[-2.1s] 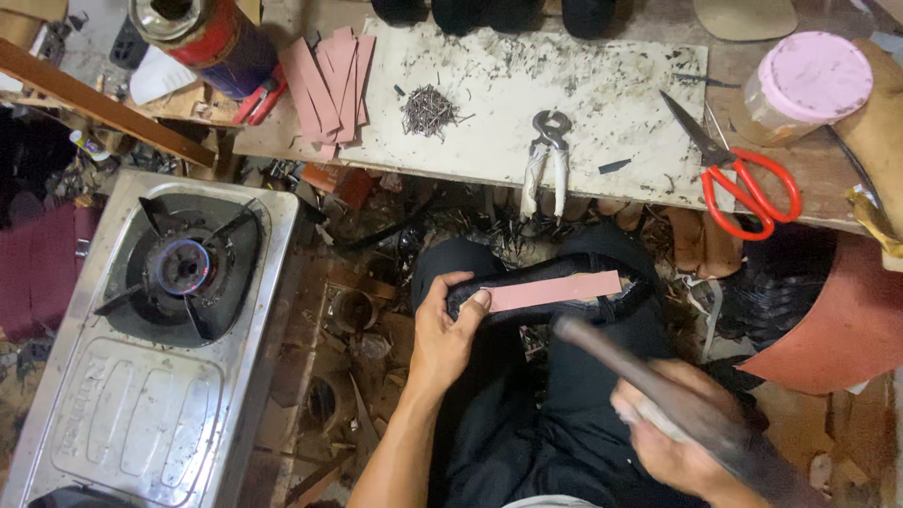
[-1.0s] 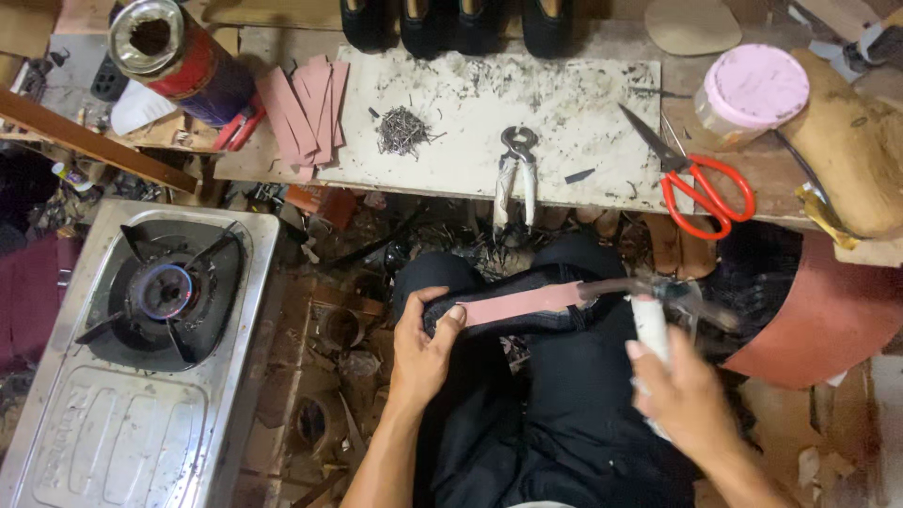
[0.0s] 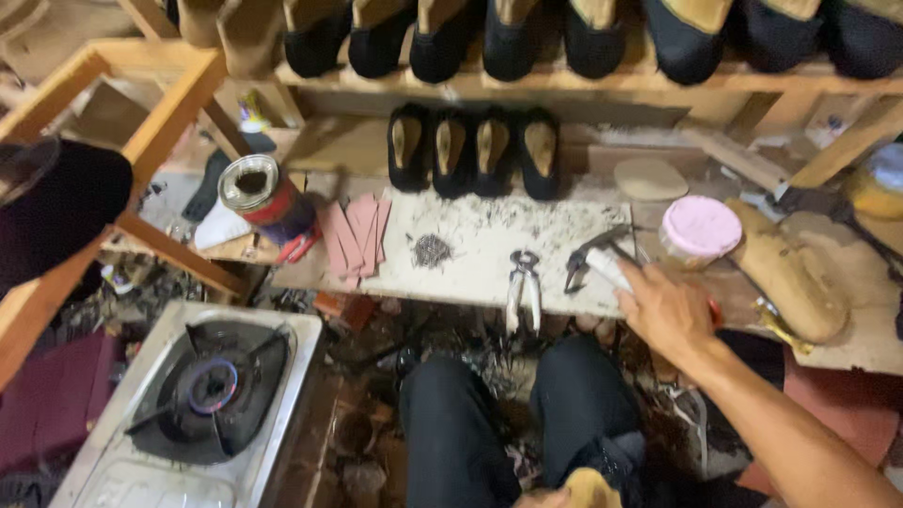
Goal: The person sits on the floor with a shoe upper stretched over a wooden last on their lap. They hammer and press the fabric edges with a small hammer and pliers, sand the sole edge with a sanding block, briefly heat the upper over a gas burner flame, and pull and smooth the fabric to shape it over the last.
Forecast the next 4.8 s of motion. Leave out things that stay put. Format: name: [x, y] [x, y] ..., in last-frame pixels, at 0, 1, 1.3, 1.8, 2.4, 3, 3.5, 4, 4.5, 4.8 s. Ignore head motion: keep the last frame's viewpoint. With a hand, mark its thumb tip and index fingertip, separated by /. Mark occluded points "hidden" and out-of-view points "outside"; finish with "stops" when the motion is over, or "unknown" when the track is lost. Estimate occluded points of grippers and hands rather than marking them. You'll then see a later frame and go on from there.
black shoe on a last with a pink sole strip: [593, 477] outside outside hidden hidden hidden hidden hidden hidden hidden
hammer with a white wrapped handle: [610, 268] [629, 256] stops
wooden shoe last: [787, 275] [787, 275] [787, 275] [787, 275] [778, 282] [734, 276] [699, 272] [271, 327] [99, 353] [175, 340]
left hand: [583, 484]/[576, 444] [544, 362]/[559, 338] [535, 376]/[542, 359] [506, 399]/[509, 385] [510, 442]/[511, 422] [506, 440]/[507, 424] [487, 420]/[488, 407] [443, 401]/[444, 395] [416, 393]/[417, 384] [423, 389]/[424, 386]
right hand: [618, 296]/[622, 261] [827, 56]/outside outside outside [740, 235]/[750, 189] unknown

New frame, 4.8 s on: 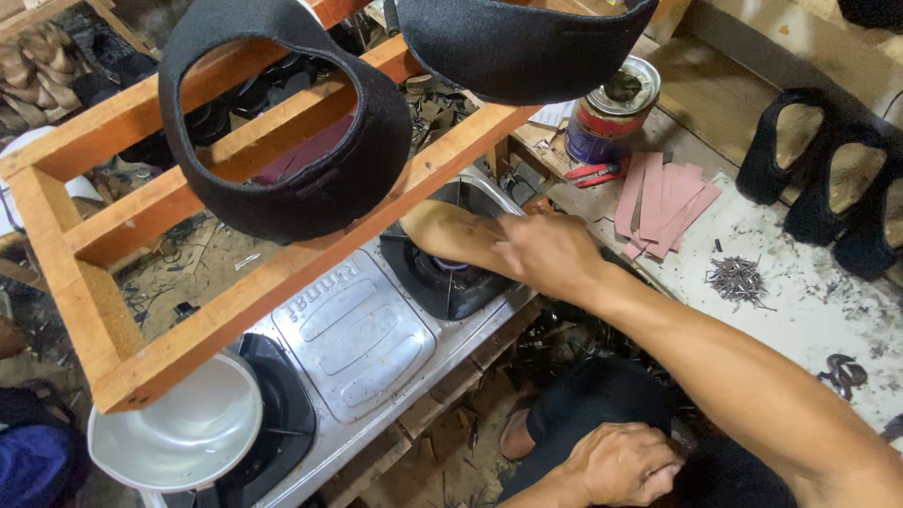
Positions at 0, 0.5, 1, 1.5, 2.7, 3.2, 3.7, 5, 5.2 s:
wooden shoe last: [473, 238] [573, 332] outside outside outside outside outside outside outside
black fabric shoe upper: [286, 120] [286, 120] [286, 120] [551, 338] [557, 486] outside outside outside outside
left hand: [672, 478]/[668, 471] outside [421, 380]/[377, 341] outside outside outside outside [635, 501]/[628, 501] [640, 500]/[634, 503]
right hand: [485, 241]/[504, 227] [621, 357]/[632, 335] outside outside outside outside outside outside outside

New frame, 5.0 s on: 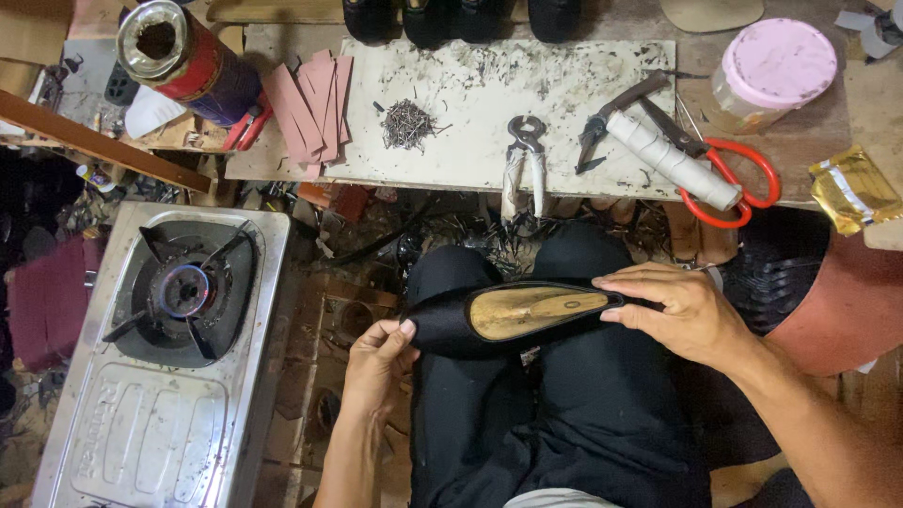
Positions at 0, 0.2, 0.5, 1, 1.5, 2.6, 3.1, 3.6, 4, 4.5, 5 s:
wooden shoe last: [528, 312] [524, 311] [524, 314] [519, 393] [527, 411] [575, 372] [578, 355] [535, 424] [523, 422] [496, 401] [496, 408]
black fabric shoe upper: [505, 316] [506, 315] [506, 319] [509, 381] [521, 395] [555, 377] [545, 378] [538, 412] [522, 419] [493, 399] [493, 407]
pincers with white handles: [523, 162] [523, 162] [523, 162] [523, 162] [523, 162] [523, 162] [523, 162] [523, 162] [523, 162] [523, 162] [541, 157]
left hand: [407, 321]/[407, 325] [407, 317]/[406, 323] [405, 319]/[404, 329] [390, 393]/[392, 395] [396, 399]/[398, 400] [426, 388]/[423, 396] [450, 406]/[455, 405] [487, 463]/[469, 404] [508, 387]/[503, 343] [479, 351]/[483, 322] [477, 356]/[485, 330]
right hand: [616, 318]/[603, 283] [611, 320]/[601, 286] [612, 324]/[603, 290] [618, 414]/[602, 357] [633, 425]/[614, 379] [681, 385]/[665, 346] [544, 447]/[550, 417] [545, 437]/[552, 391] [526, 389]/[519, 360] [483, 254]/[493, 245] [493, 149]/[494, 131]

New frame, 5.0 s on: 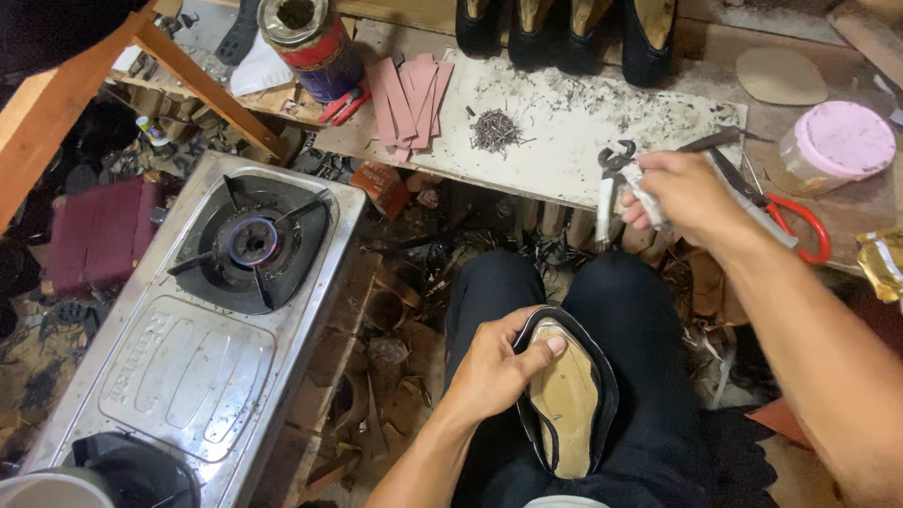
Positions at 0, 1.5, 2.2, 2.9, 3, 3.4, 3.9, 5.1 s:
wooden shoe last: [564, 395] [616, 446] [606, 448] [614, 437] [611, 429] [593, 410] [616, 378] [595, 364]
black fabric shoe upper: [567, 391] [617, 439] [607, 444] [615, 431] [615, 425] [596, 406] [627, 369] [596, 396]
pincers with white handles: [621, 186] [653, 404] [632, 418] [691, 433] outside [653, 480] outside outside
left hand: [559, 342]/[563, 323] [630, 405]/[632, 362] [602, 379]/[600, 372] [602, 405]/[594, 345] [596, 399]/[591, 341] [579, 376]/[571, 319] [548, 331]/[511, 267] [535, 341]/[564, 339]
right hand: [616, 162]/[608, 149] [652, 426]/[656, 424] [642, 442]/[660, 445] [675, 445]/[680, 437] [663, 436]/[670, 429] [664, 506]/[681, 505] [714, 422]/[661, 404] [638, 470]/[662, 400]

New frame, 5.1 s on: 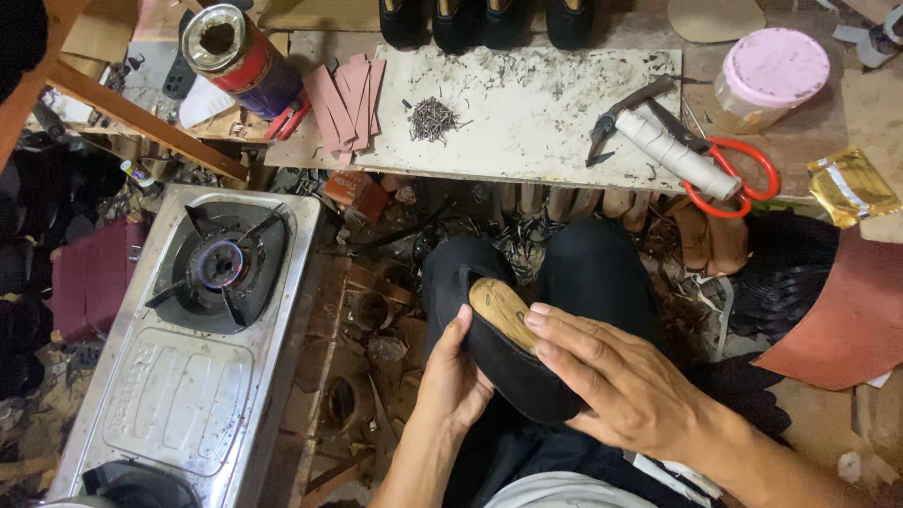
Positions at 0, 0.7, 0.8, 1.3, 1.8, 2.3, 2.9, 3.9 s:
wooden shoe last: [511, 322] [515, 327] [512, 338] [560, 421] [554, 432] [547, 445] [533, 371] [539, 321]
black fabric shoe upper: [514, 353] [506, 342] [504, 346] [550, 387] [547, 398] [542, 404] [517, 339] [539, 321]
pincers with white handles: [670, 477] [670, 477] [670, 477] [670, 477] [670, 477] [670, 477] [670, 477] [644, 324]
left hand: [463, 309]/[497, 304] [469, 309]/[500, 305] [467, 315]/[498, 308] [522, 390]/[533, 350] [497, 375]/[491, 379] [488, 370]/[542, 366] [491, 329]/[514, 297] [591, 342]/[574, 304]
right hand: [550, 417]/[538, 344] [565, 410]/[539, 386] [582, 418]/[555, 379] [609, 371]/[599, 361] [610, 376]/[610, 368] [593, 376]/[599, 373] [632, 414]/[636, 401] [626, 317]/[630, 324]

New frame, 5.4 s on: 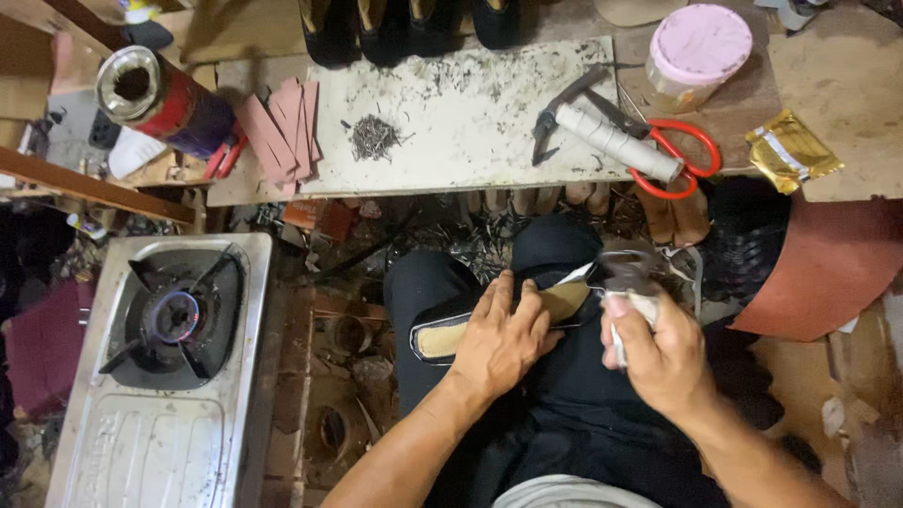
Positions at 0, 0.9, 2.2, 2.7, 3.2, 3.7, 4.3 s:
wooden shoe last: [505, 322] [498, 290] [479, 291] [483, 290] [519, 327] [500, 343] [289, 303]
black fabric shoe upper: [505, 322] [500, 278] [483, 299] [484, 291] [512, 328] [471, 334] [265, 304]
pincers with white handles: [629, 299] [571, 365] [473, 384] [459, 371] [626, 314] [570, 402] [273, 332]
left hand: [554, 337]/[537, 302] [455, 316]/[427, 284] [439, 352]/[433, 318] [442, 358]/[429, 305] [430, 390]/[434, 347] [418, 341]/[410, 311] [379, 336]/[387, 317]
right hand: [588, 303]/[588, 314] [560, 360]/[549, 361] [492, 378]/[502, 371] [480, 374]/[490, 363] [627, 285]/[607, 287] [562, 384]/[573, 355] [364, 313]/[324, 280]

